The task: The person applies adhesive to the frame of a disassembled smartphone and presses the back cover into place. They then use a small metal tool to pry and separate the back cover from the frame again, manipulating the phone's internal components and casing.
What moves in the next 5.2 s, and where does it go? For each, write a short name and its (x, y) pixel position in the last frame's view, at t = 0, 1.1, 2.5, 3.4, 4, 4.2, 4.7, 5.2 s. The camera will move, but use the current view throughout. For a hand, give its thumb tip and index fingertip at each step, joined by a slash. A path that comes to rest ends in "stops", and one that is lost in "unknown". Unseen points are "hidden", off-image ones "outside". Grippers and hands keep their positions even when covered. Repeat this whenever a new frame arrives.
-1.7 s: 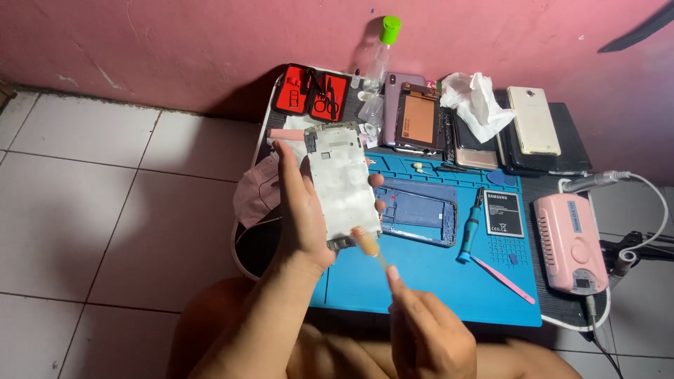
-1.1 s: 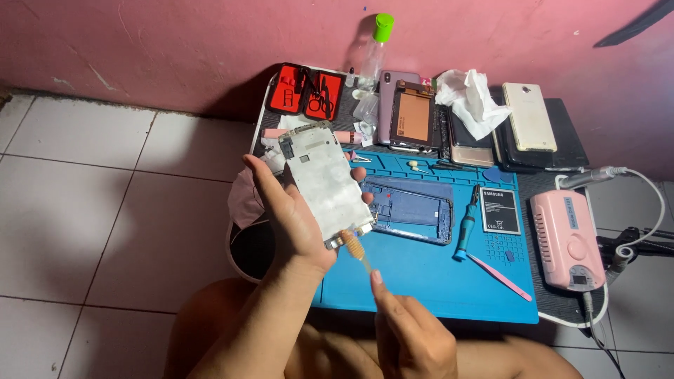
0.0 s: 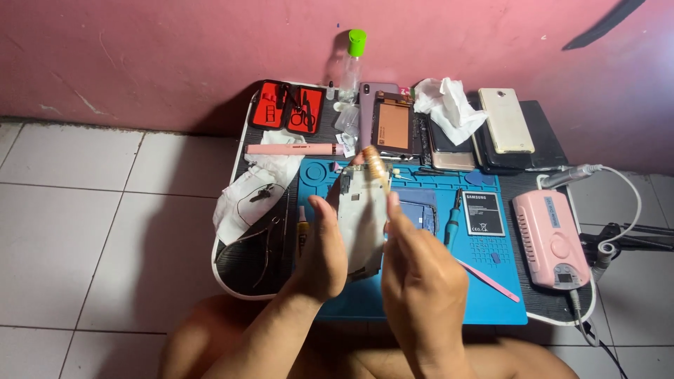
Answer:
silver phone chassis: (361, 221) (336, 209) (203, 158) (173, 164) (367, 215) (393, 222) (399, 225) (401, 226)
amber toothbrush: (388, 192) (350, 270) hidden hidden (375, 295) stops
thin metal pry tool: hidden hidden hidden hidden (448, 227) (474, 215) (448, 214) (447, 216)
left hand: (317, 194)/(375, 164) (245, 177)/(358, 176) (154, 151)/(199, 118) (119, 160)/(166, 117) (339, 179)/(369, 146) (370, 189)/(395, 158) (379, 201)/(401, 170) (380, 201)/(400, 170)
right hand: (391, 234)/(390, 199) (374, 300)/(357, 274) (292, 208)/(292, 210) (277, 191)/(294, 199) (473, 223)/(475, 210) (481, 215)/(491, 221) (444, 217)/(459, 223) (441, 219)/(459, 227)

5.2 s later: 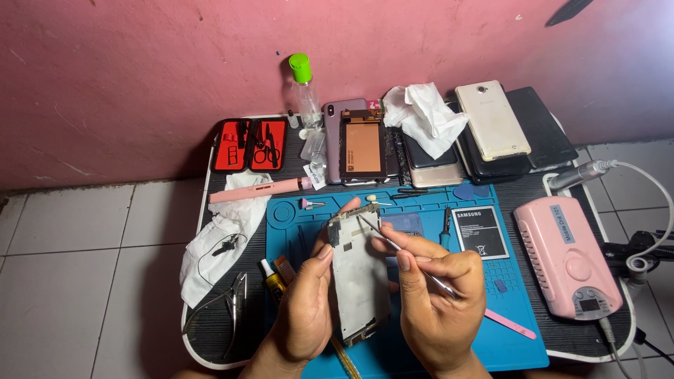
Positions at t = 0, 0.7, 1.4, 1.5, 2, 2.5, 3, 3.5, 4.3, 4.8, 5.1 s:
silver phone chassis: (360, 274) (359, 274) (356, 275) (357, 275) (355, 275) (349, 282) (350, 285) (343, 278) (124, 232) (347, 327) (417, 292)
thin metal pry tool: (411, 257) (405, 261) (405, 258) (404, 257) (414, 258) (411, 261) (398, 260) (398, 261) (250, 286) (255, 295) (255, 295)
left hand: (328, 249)/(356, 204) (328, 248)/(355, 202) (326, 247)/(359, 207) (326, 249)/(357, 207) (322, 251)/(358, 210) (314, 253)/(341, 208) (317, 255)/(345, 213) (310, 247)/(332, 202) (46, 234)/(112, 172) (308, 331)/(329, 240) (317, 320)/(314, 228)
right hand: (404, 261)/(425, 270) (400, 265)/(420, 274) (400, 263)/(421, 273) (399, 262)/(419, 272) (411, 257)/(430, 270) (406, 261)/(423, 270) (393, 264)/(412, 275) (392, 270)/(409, 277) (217, 351)/(231, 308) (378, 374)/(400, 299) (422, 361)/(452, 281)

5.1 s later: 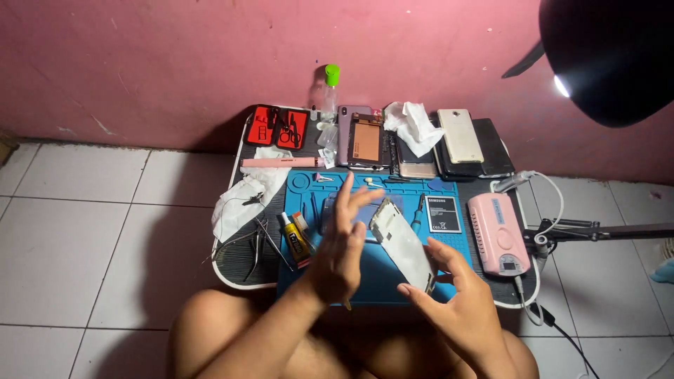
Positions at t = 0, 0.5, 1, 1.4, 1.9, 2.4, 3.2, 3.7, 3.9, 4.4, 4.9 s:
silver phone chassis: (403, 244) (421, 249) (427, 250) (406, 266) (406, 233) (383, 237) (378, 232) (375, 231) stops
blue phone housing frame: (353, 218) (359, 220) (349, 223) (360, 254) (377, 218) (366, 233) (372, 246) stops
left hand: (354, 227)/(352, 178) (336, 240)/(341, 176) (319, 248)/(319, 168) (344, 276)/(327, 175) (343, 175)/(370, 151) (329, 189)/(358, 169) (335, 194)/(367, 178) stops
right hand: (403, 289)/(428, 240) (429, 284)/(453, 235) (435, 286)/(461, 232) (415, 307)/(439, 245) (403, 272)/(431, 234) (377, 273)/(403, 241) (372, 270)/(394, 243) (370, 267)/(392, 242) (368, 268)/(392, 242) stops

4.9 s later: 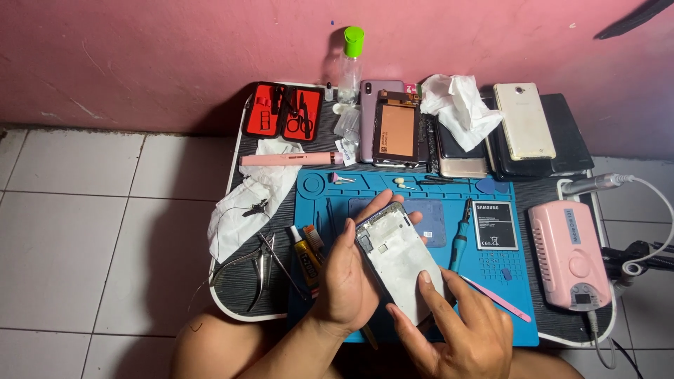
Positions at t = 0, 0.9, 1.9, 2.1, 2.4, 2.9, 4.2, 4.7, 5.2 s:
silver phone chassis: (402, 266) (396, 262) (385, 244) (387, 245) (392, 246) (406, 252) (411, 256) (406, 252) (402, 249)
blue phone housing frame: (396, 266) (391, 262) (382, 244) (384, 245) (387, 247) (391, 240) (404, 252) (401, 251) (400, 247)
left hand: (348, 219)/(390, 191) (339, 218)/(382, 189) (298, 212)/(367, 177) (301, 212)/(370, 178) (330, 203)/(377, 178) (327, 203)/(375, 173) (345, 211)/(393, 185) (343, 209)/(388, 181) (395, 225)/(396, 191)
right hand: (392, 307)/(424, 279) (384, 306)/(416, 274) (378, 291)/(407, 257) (384, 290)/(411, 255) (387, 291)/(412, 247) (399, 289)/(411, 245) (398, 292)/(412, 250) (389, 285)/(402, 245) (392, 285)/(405, 249)

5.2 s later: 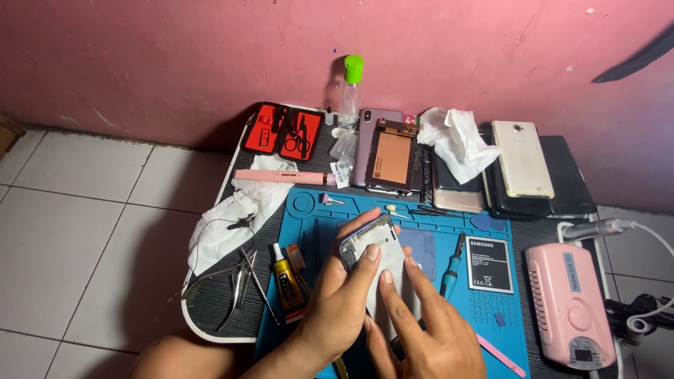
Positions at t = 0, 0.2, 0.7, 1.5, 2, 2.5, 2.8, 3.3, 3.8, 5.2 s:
silver phone chassis: (381, 276) (382, 276) (376, 274) (408, 301) (405, 303) (408, 312) (407, 313) (408, 313) (407, 314) (446, 299)
blue phone housing frame: (379, 274) (380, 274) (374, 272) (416, 286) (413, 287) (414, 292) (413, 292) (413, 294) (413, 296) (437, 304)
left hand: (374, 249)/(380, 214) (375, 249)/(381, 213) (359, 242)/(371, 210) (402, 278)/(405, 254) (395, 270)/(401, 263) (402, 274)/(406, 273) (401, 273)/(404, 270) (399, 273)/(405, 269) (406, 282)/(404, 272) (374, 258)/(404, 248)
right hand: (369, 316)/(384, 276) (370, 312)/(383, 272) (362, 313)/(377, 273) (437, 305)/(427, 281) (435, 305)/(425, 285) (441, 302)/(431, 305) (437, 302)/(430, 302) (438, 304)/(429, 299) (434, 307)/(426, 294) (453, 281)/(431, 263)

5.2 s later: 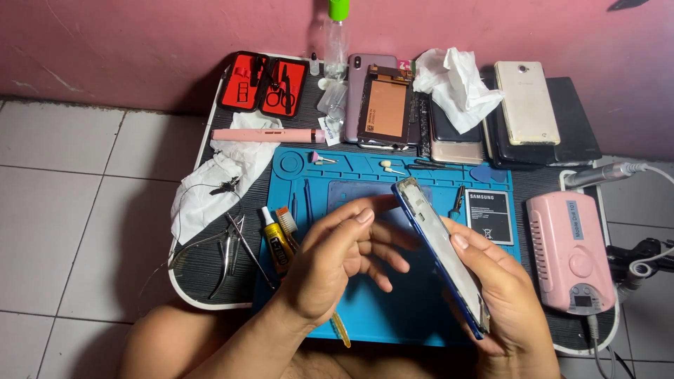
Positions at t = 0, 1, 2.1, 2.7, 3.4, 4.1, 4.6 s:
silver phone chassis: (445, 256) (407, 276) (409, 246) (398, 280) (408, 251) (440, 254) (434, 259)
blue phone housing frame: (436, 261) (409, 251) (413, 238) (404, 270) (408, 248) (444, 242) (439, 247)
left hand: (369, 216)/(402, 204) (413, 260)/(414, 250) (385, 222)/(369, 238) (403, 235)/(391, 251) (387, 228)/(395, 222) (418, 250)/(432, 226) (416, 252)/(425, 236)
right hand: (453, 237)/(429, 219) (440, 257)/(432, 250) (460, 249)/(468, 244) (420, 261)/(402, 270) (435, 246)/(423, 241) (473, 255)/(465, 240) (456, 262)/(457, 242)

